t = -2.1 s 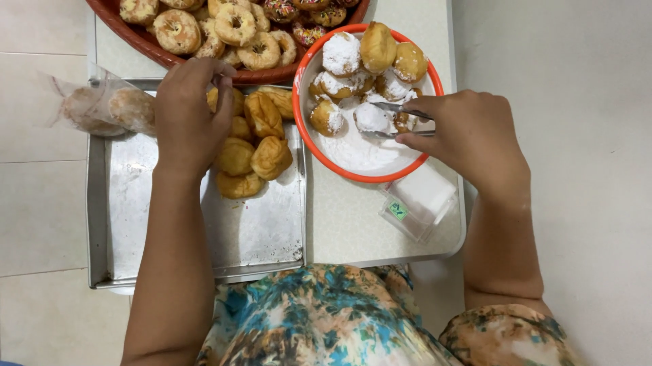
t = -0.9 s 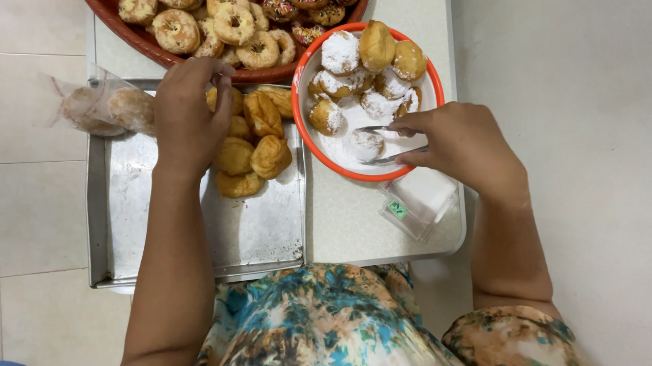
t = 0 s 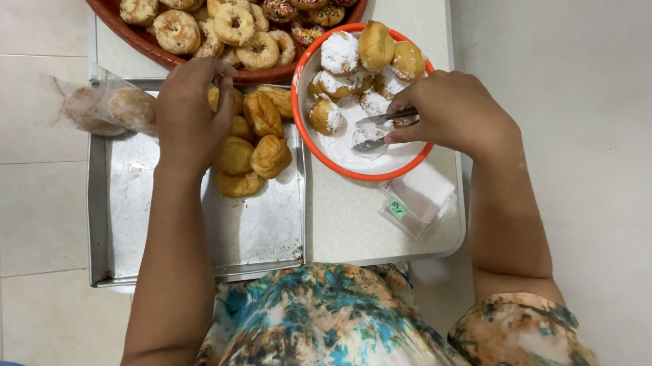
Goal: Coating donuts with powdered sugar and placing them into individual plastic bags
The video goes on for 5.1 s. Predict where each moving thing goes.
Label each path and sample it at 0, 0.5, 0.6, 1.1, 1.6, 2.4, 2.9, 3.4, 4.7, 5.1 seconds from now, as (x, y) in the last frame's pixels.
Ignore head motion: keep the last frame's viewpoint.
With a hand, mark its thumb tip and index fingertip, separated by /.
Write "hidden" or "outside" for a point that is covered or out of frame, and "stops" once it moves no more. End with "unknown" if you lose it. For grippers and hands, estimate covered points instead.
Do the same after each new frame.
metal tongs: (397, 127) (419, 126) (427, 127) (427, 125) (414, 138) (418, 132) (416, 133) (422, 136) (388, 111) (388, 110)
right hand: (395, 140)/(395, 121) (422, 141)/(420, 115) (431, 143)/(429, 119) (428, 144)/(427, 110) (409, 157)/(409, 124) (412, 147)/(422, 124) (413, 143)/(411, 121) (422, 150)/(423, 131) (392, 123)/(399, 101) (384, 124)/(392, 98)

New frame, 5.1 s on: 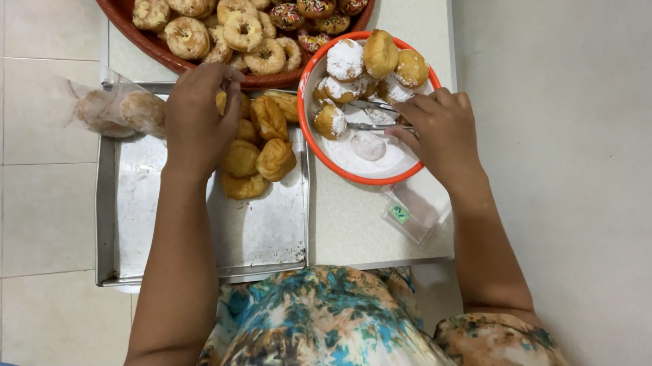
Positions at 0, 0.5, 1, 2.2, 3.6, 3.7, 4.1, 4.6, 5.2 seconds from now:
small clear plastic bag: hidden hidden (424, 196) (371, 119) (266, 50) (267, 50) (271, 53) (290, 54) (325, 115)
left hand: (232, 88)/(238, 84) (232, 87)/(239, 82) (233, 88)/(239, 85) (355, 117)/(346, 141) (234, 49)/(247, 67) (236, 50)/(247, 67) (241, 52)/(251, 71) (257, 59)/(258, 77) (338, 112)/(319, 102)
right hand: (387, 130)/(395, 104) (492, 131)/(489, 143) (429, 171)/(424, 167) (396, 104)/(396, 103) (344, 185)/(341, 195) (347, 182)/(345, 191) (357, 184)/(354, 196) (349, 178)/(343, 170) (332, 97)/(335, 103)

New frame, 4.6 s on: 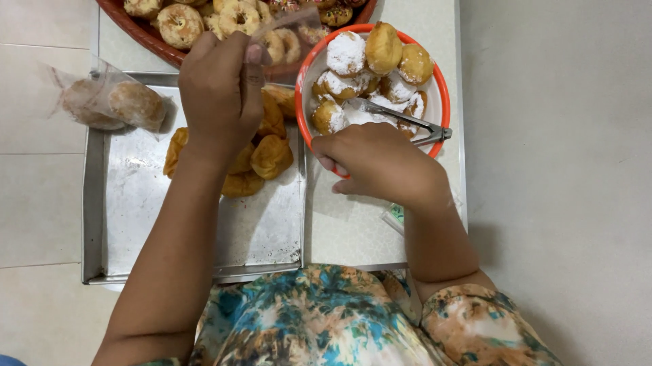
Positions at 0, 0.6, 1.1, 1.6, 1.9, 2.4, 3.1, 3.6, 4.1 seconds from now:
small clear plastic bag: (288, 45) (324, 111) (341, 107) (340, 105) (334, 98) (328, 96) (333, 97) (338, 87) (348, 84)
left hand: (253, 49)/(254, 69) (338, 108)/(318, 97) (324, 99)/(305, 115) (323, 101)/(322, 101) (312, 91)/(306, 98) (311, 85)/(298, 103) (320, 88)/(302, 100) (322, 92)/(313, 89) (323, 100)/(330, 71)
right hand: (347, 178)/(342, 169) (331, 92)/(334, 98) (358, 86)/(361, 93) (358, 75)/(347, 82) (359, 78)/(349, 80) (326, 88)/(341, 84) (337, 88)/(340, 87) (322, 105)/(314, 102) (319, 118)/(327, 134)

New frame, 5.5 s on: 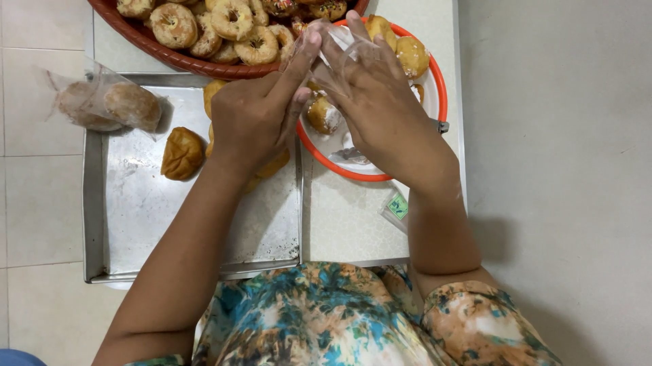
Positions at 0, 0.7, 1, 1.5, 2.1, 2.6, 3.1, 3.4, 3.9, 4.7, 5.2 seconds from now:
metal tongs: (359, 154) (359, 154) (359, 154) (359, 154) (359, 154) (359, 154) (359, 154) (359, 154) (387, 131) (378, 124) (405, 121)
small clear plastic bag: (336, 56) (325, 60) (340, 73) (339, 91) (328, 89) (331, 91) (331, 79) (326, 72) (325, 68) stops
left hand: (305, 86)/(313, 42) (298, 82)/(301, 84) (314, 99)/(317, 97) (308, 89)/(312, 70) (317, 105)/(305, 92) (312, 98)/(300, 97) (300, 88)/(289, 89) (292, 84)/(285, 87) stops
right hand: (340, 96)/(299, 58) (328, 111)/(320, 98) (318, 106)/(303, 44) (317, 127)/(302, 101) (322, 136)/(301, 105) (320, 133)/(307, 118) (344, 105)/(338, 95) (409, 110)/(406, 90) (397, 162)/(392, 104) (369, 155)/(383, 109) (421, 148)/(420, 111)

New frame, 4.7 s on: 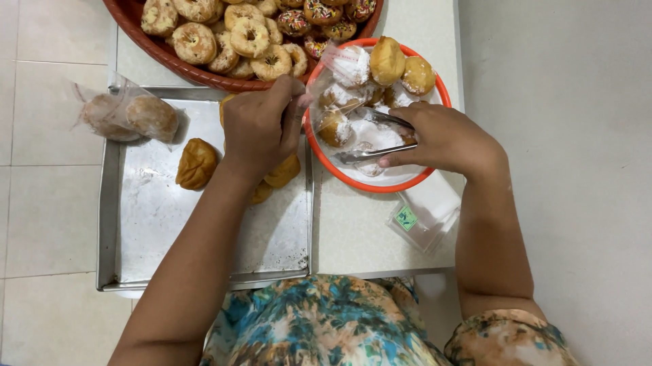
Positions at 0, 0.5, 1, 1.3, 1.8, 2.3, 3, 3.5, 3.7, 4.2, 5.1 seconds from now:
metal tongs: (392, 136) (419, 133) (423, 141) (419, 132) (423, 141) (419, 135) (429, 127) (402, 124) (405, 125) (401, 119) (396, 121)
round powdered-sugar donut: (367, 160) (367, 160) (374, 144) (369, 135) (363, 127) (370, 123) (369, 113) (339, 107) (337, 115) (331, 108) (336, 107)
right hand: (378, 167)/(391, 123) (428, 160)/(427, 125) (433, 161)/(422, 130) (429, 150)/(421, 116) (426, 163)/(427, 133) (426, 154)/(427, 127) (434, 148)/(428, 123) (402, 146)/(404, 105) (398, 141)/(399, 106) (401, 146)/(405, 97) (400, 145)/(398, 104)

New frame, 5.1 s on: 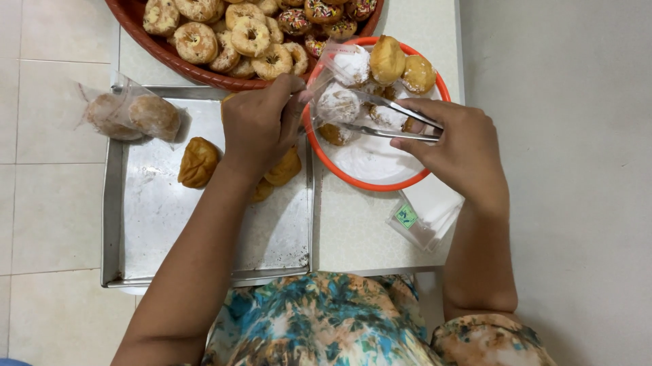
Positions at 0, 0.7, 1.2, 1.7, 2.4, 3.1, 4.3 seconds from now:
metal tongs: (397, 119) (439, 109) (473, 103) (471, 102) (462, 104) (463, 104) (453, 118)
round powdered-sugar donut: (338, 106) (375, 96) (400, 90) (394, 81) (387, 89) (388, 89) (382, 114)
small clear plastic bag: (332, 83) (335, 82) (339, 88) (340, 93) (341, 108) (342, 110) (344, 125)
left hand: (306, 91)/(301, 91) (303, 90)/(299, 92) (308, 92)/(306, 96) (315, 94)/(305, 102) (321, 99)/(311, 104) (326, 103)/(307, 111) (337, 113)/(333, 107)
right hand: (401, 143)/(400, 102) (431, 134)/(443, 89) (470, 132)/(485, 76) (459, 131)/(481, 74) (451, 131)/(469, 78) (450, 132)/(469, 79) (450, 145)/(455, 97)

